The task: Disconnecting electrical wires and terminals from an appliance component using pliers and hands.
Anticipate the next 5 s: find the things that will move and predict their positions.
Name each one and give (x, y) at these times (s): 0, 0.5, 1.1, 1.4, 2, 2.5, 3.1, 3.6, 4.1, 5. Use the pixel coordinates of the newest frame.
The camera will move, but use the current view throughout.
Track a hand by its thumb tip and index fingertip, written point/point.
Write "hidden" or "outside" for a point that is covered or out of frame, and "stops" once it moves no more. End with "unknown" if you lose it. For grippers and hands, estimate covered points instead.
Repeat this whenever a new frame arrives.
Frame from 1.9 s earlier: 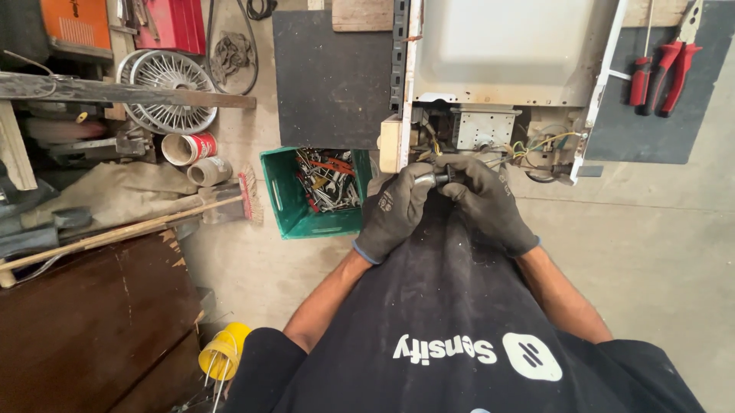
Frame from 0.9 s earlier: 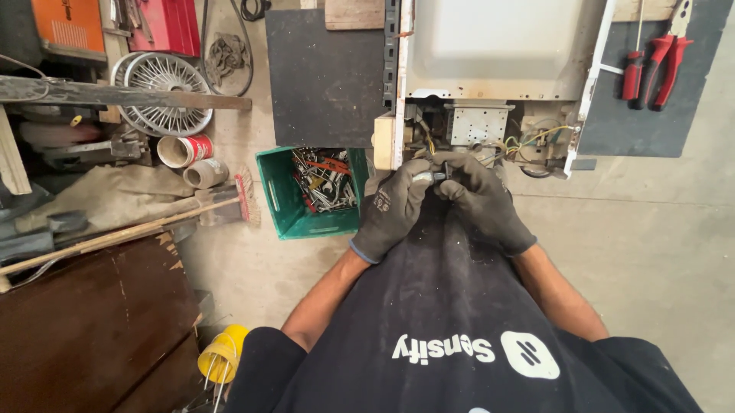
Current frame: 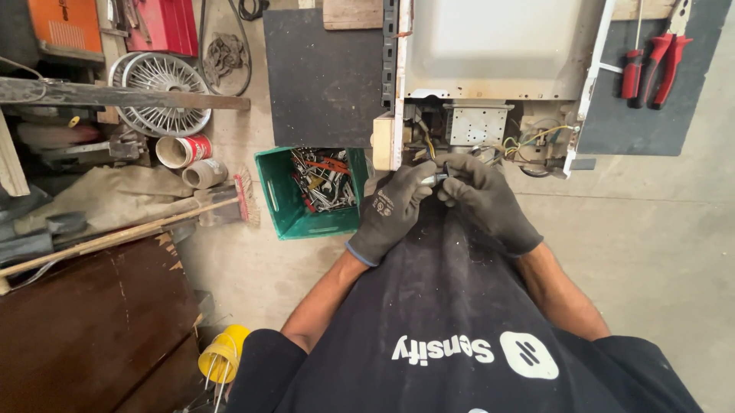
left hand: (434, 188)/(435, 168) (436, 185)/(432, 158) (437, 194)/(430, 169) (434, 190)/(430, 166) (426, 181)/(425, 197) (428, 185)/(429, 164) (420, 187)/(430, 176) (434, 192)/(427, 166) (431, 187)/(429, 172) (427, 192)/(426, 176)

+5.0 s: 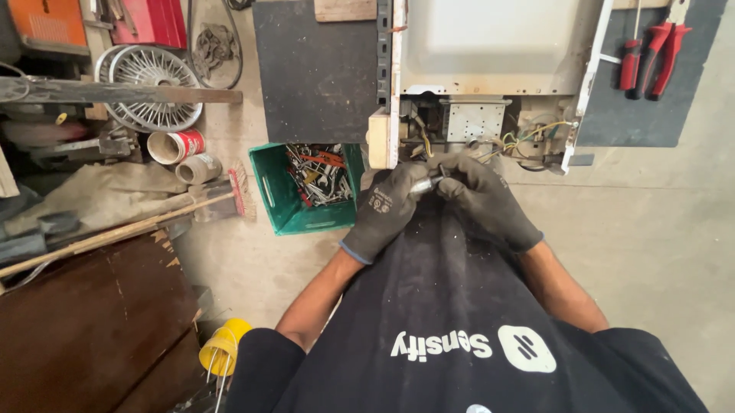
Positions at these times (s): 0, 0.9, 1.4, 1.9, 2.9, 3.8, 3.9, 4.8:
small light bulb in black socket: (428, 182) (430, 183) (428, 178) (440, 177) (438, 146) (440, 142) (440, 141) (440, 147)
left hand: (427, 190)/(426, 175) (418, 180)/(424, 193) (417, 172)/(436, 183) (430, 185)/(438, 184) (450, 150)/(443, 134) (445, 146)/(444, 121) (446, 146)/(443, 123) (428, 146)/(446, 128)
right hand: (438, 181)/(433, 167) (425, 190)/(418, 166) (427, 193)/(424, 159) (447, 171)/(436, 147) (443, 164)/(433, 134) (449, 158)/(438, 139) (449, 158)/(439, 140) (443, 157)/(433, 141)

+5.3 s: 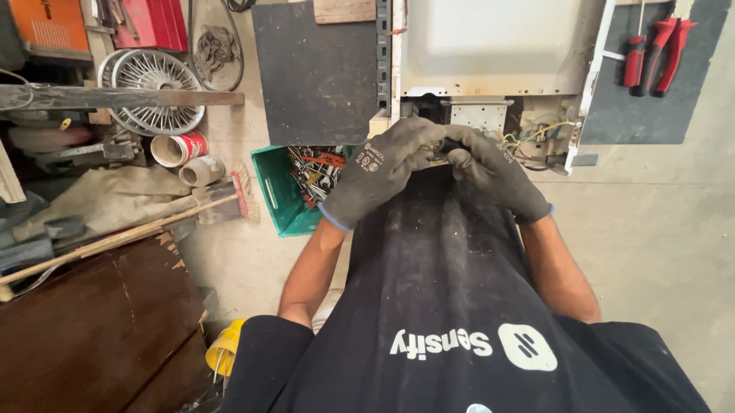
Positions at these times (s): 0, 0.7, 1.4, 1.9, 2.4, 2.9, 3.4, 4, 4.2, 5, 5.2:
small light bulb in black socket: (441, 146) (443, 148) (441, 147) (441, 146) (440, 143) (453, 147) (448, 145) (435, 177) (437, 197) stops
left hand: (436, 156)/(444, 131) (430, 135)/(408, 149) (442, 149)/(415, 152) (440, 156)/(442, 133) (449, 160)/(442, 121) (447, 153)/(452, 132) (433, 154)/(435, 134) (438, 192)/(428, 173) (440, 208)/(428, 213) (437, 212)/(441, 217) (435, 213)/(442, 214)
right hand: (444, 153)/(433, 139) (440, 164)/(433, 134) (445, 160)/(437, 129) (446, 157)/(439, 132) (445, 161)/(439, 131) (445, 162)/(443, 135) (450, 155)/(442, 134) (435, 195)/(427, 156) (442, 209)/(432, 165) (437, 204)/(429, 195) (438, 207)/(431, 193)

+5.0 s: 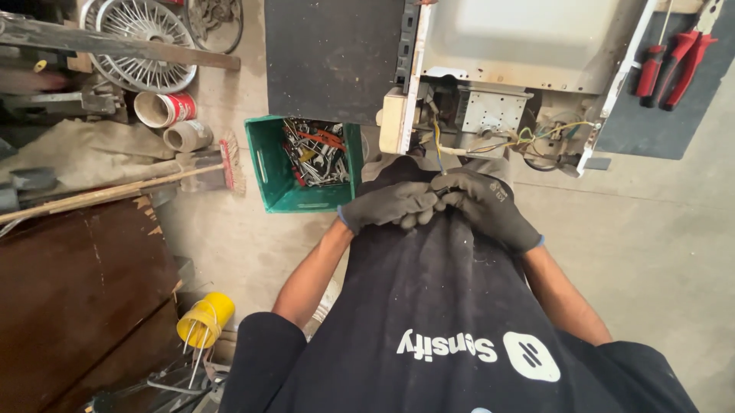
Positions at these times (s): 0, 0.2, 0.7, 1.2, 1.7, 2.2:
small light bulb in black socket: (439, 193) (439, 191) (431, 185) (425, 187) (432, 188) (440, 200)
left hand: (437, 202)/(439, 208) (434, 204)/(440, 205) (425, 199)/(425, 176) (433, 200)/(416, 192) (436, 184)/(423, 178) (432, 209)/(441, 193)
right hand: (437, 194)/(430, 184) (438, 197)/(432, 182) (427, 189)/(426, 175) (425, 180)/(424, 188) (445, 176)/(437, 173) (449, 204)/(440, 190)

